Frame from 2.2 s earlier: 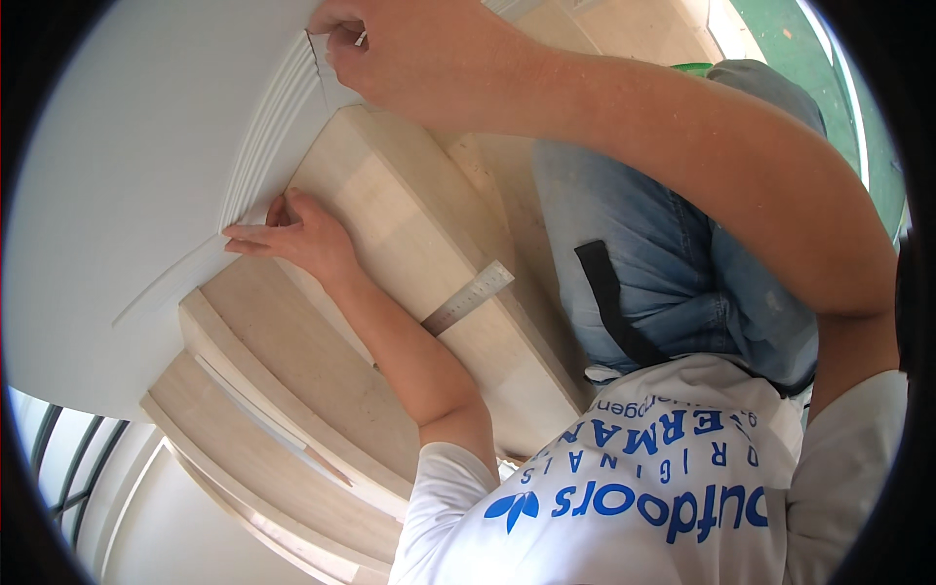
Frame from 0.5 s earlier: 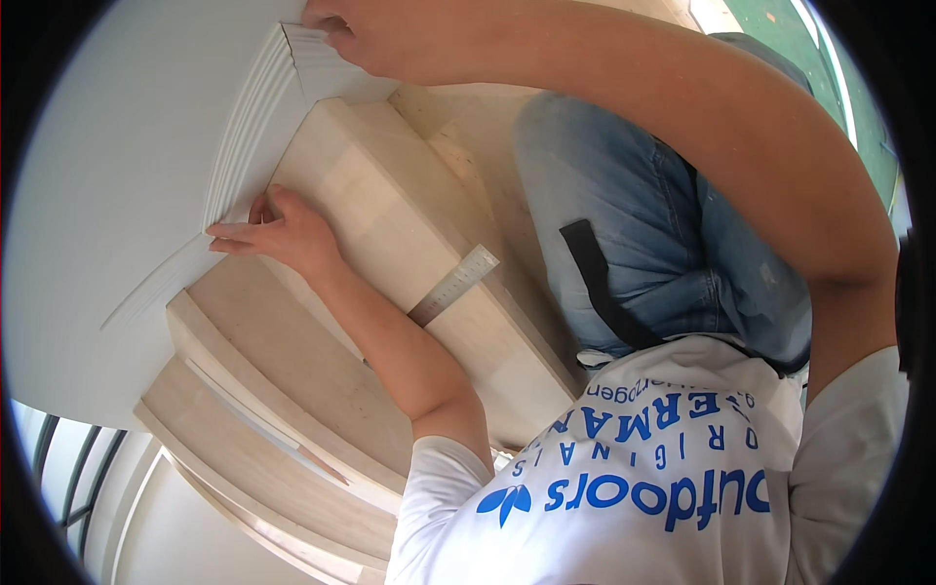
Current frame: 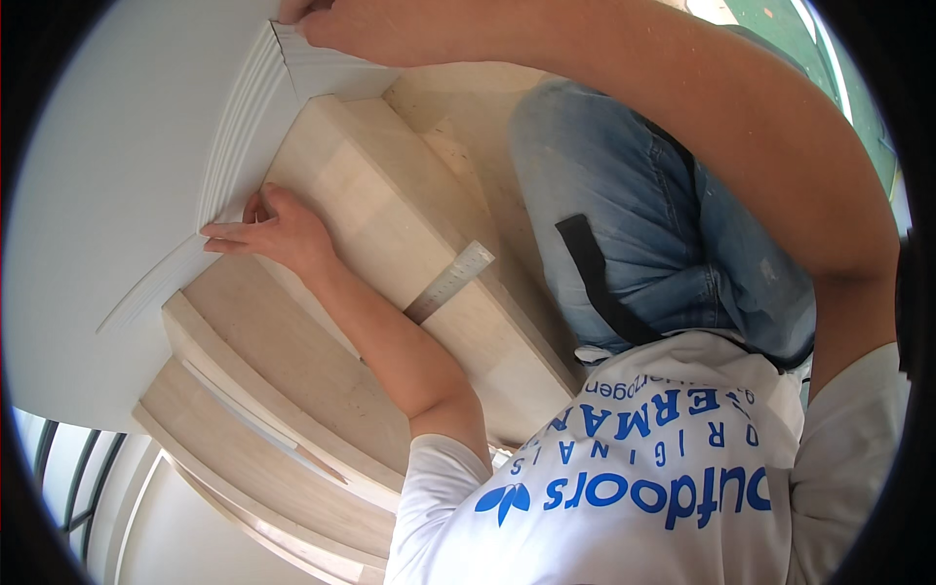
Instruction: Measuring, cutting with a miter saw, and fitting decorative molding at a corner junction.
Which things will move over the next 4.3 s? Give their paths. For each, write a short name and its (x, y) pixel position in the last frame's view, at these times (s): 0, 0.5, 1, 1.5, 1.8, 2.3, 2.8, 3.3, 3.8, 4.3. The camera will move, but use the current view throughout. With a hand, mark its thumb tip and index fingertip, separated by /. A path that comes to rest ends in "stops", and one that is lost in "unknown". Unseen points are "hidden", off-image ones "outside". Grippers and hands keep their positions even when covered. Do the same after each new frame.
right hand: (312, 14)/(311, 16) (334, 27)/(339, 17) (405, 113)/(439, 101) (385, 90)/(423, 79) (383, 85)/(424, 77) (380, 69)/(419, 74) (377, 70)/(415, 74) (370, 54)/(406, 70) (406, 75)/(428, 76) (334, 101)/(380, 101)

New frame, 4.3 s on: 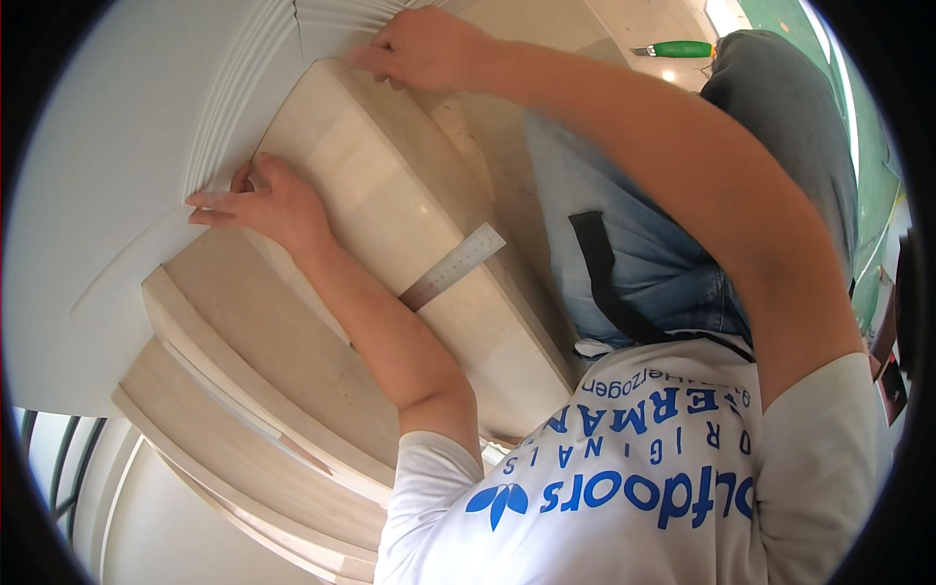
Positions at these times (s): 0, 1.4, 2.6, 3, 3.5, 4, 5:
long white ribbed molding piece: (241, 88) (256, 90) (257, 105) (259, 106) (251, 113) (255, 122) (258, 101)
short white mitered molding piece: (336, 26) (353, 30) (350, 23) (345, 49) (340, 53) (336, 55) (336, 48)
left hand: (263, 156)/(198, 205) (276, 144)/(197, 180) (293, 138)/(219, 138) (292, 136)/(216, 140) (271, 158)/(206, 164) (275, 154)/(208, 138) (285, 143)/(214, 144)
right hand: (340, 68)/(386, 74) outside outside outside (331, 2)/outside outside (342, 1)/outside

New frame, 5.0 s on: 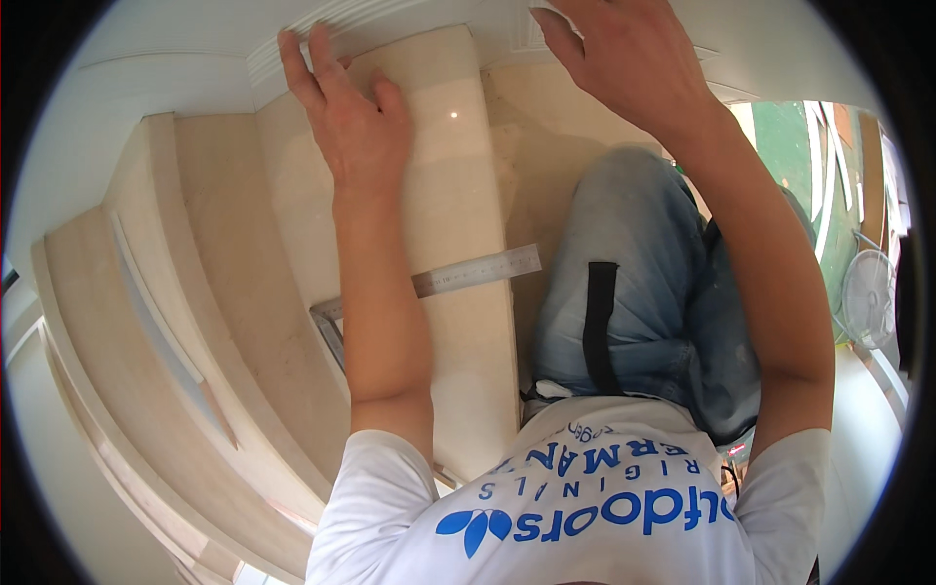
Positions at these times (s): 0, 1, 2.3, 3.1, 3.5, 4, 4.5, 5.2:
long white ribbed molding piece: (388, 20) (390, 12) (389, 35) (402, 17) (381, 15) (382, 14) (379, 17) (344, 32)
short white mitered molding piece: (521, 29) (516, 28) (517, 29) (535, 20) (509, 7) stops
left hand: (377, 74)/(320, 27) (371, 67)/(320, 18) (379, 73)/(325, 11) (374, 69)/(320, 15) (382, 65)/(319, 24) (400, 65)/(339, 13) (389, 64)/(328, 24) (338, 77)/(255, 85)
right hand: (559, 3)/outside (536, 4)/outside outside outside outside (197, 55)/(181, 68) (263, 19)/(229, 28) (426, 8)/outside

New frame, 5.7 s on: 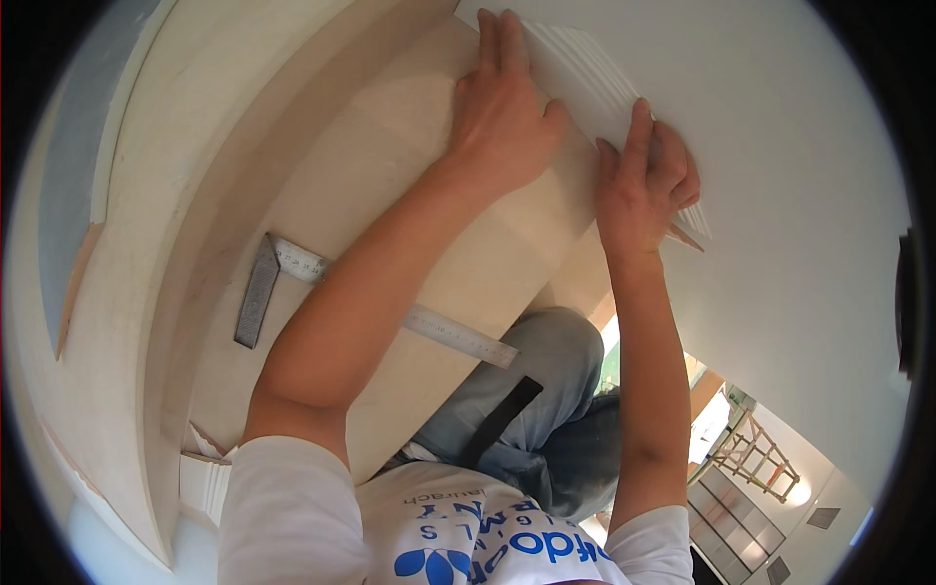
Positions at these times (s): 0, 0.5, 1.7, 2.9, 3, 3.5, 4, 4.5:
long white ribbed molding piece: (585, 94) (586, 88) (594, 86) (606, 122) stops
short white mitered molding piece: (682, 244) (682, 244) (682, 244) (648, 220) (649, 221) (662, 234) (658, 226) (655, 227)
left hand: (541, 101)/(491, 15) (536, 79)/(476, 7) (568, 96)/(505, 13) (555, 86)/(482, 13) (551, 87)/(480, 13) (537, 81)/(472, 7) (553, 111)/(511, 15) (558, 115)/(517, 18)
right hand: (613, 142)/(631, 107) (610, 137)/(633, 103) (607, 142)/(635, 105) (696, 222)/(682, 223) stops

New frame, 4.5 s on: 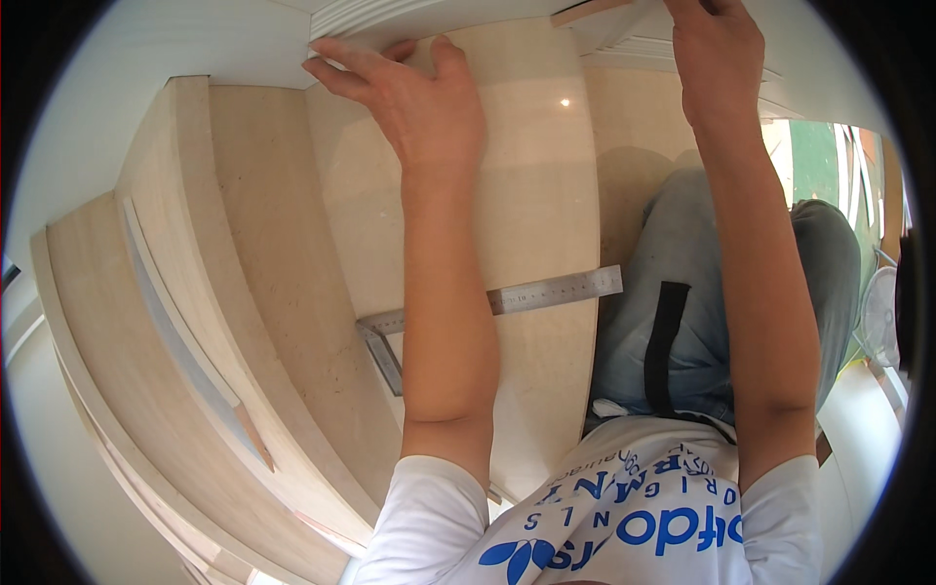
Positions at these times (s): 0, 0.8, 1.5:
left hand: (437, 46)/(315, 54) (473, 50)/(355, 37) (474, 53)/(355, 36)

